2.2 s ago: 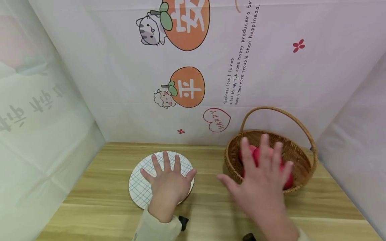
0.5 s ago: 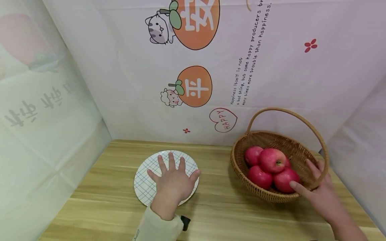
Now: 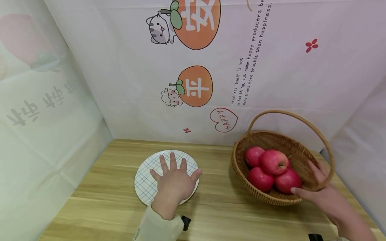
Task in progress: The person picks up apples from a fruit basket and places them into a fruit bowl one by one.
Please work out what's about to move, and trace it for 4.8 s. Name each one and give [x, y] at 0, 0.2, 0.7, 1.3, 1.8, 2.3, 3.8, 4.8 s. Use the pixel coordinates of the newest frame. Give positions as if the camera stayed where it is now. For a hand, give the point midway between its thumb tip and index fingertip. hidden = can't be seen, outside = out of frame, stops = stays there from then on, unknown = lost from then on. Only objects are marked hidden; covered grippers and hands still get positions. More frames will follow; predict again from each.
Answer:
wicker basket with handle: [278, 168] [278, 168] [270, 168] [261, 170] [262, 170] hidden [260, 170] [261, 169]
red apple: [274, 163] [274, 163] [274, 163] [274, 163] [274, 163] [260, 165] [259, 167] [257, 163]
right hand: [306, 173] [307, 174] [298, 174] [287, 176] [287, 176] unknown

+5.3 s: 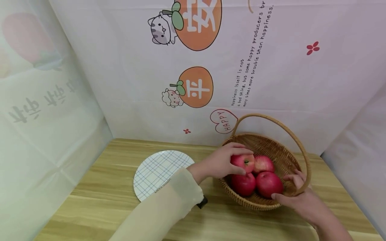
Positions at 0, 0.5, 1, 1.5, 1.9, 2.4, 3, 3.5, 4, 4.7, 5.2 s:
red apple: [242, 162] [220, 161] [176, 166] [156, 165] [155, 164] [153, 162] stops
left hand: [253, 163] [230, 160] [184, 162] [162, 160] [160, 159] [157, 158] [153, 154] [150, 153] [148, 151] [165, 145] [188, 152]

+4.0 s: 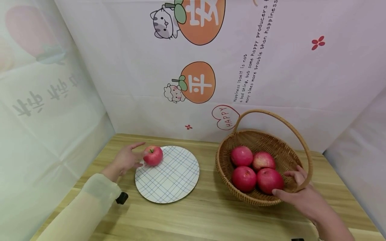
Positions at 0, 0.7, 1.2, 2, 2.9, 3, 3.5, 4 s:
left hand: [150, 146] [167, 140] [189, 147] [235, 165] [254, 187] [255, 187] [256, 188] [253, 191]

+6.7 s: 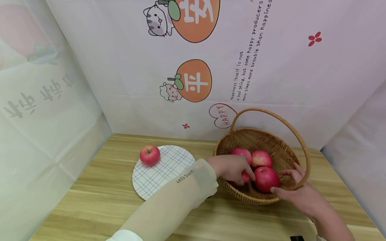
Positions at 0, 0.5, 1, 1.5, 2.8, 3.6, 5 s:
red apple: [244, 175] [245, 173] [248, 169] [243, 162] [151, 182] [143, 184] [144, 180]
left hand: [252, 183] [255, 182] [259, 178] [251, 163] [158, 176] [151, 177] [149, 171]

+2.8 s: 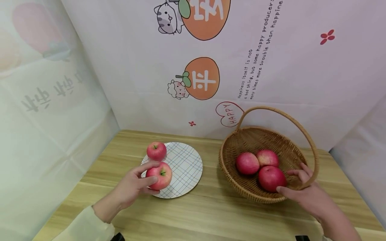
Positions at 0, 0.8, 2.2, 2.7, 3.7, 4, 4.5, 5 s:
red apple: [159, 176] [151, 178] [152, 174] [149, 173] [148, 167] stops
left hand: [165, 171] [158, 172] [155, 167] [151, 166] [147, 161] [148, 161] [148, 161] [144, 161]

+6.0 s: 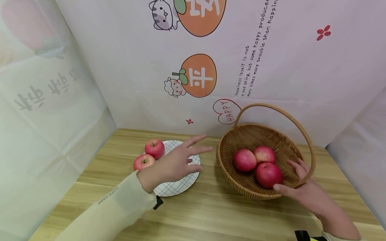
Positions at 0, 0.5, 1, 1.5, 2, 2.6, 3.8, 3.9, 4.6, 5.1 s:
red apple: [269, 175] [269, 175] [269, 175] [269, 175] [269, 175] [272, 175] [262, 177] [262, 177] [259, 180] [262, 181]
left hand: [212, 160] [244, 164] [272, 172] [278, 177] [284, 182] [284, 190] [276, 180] [276, 181] [271, 184] [273, 184]

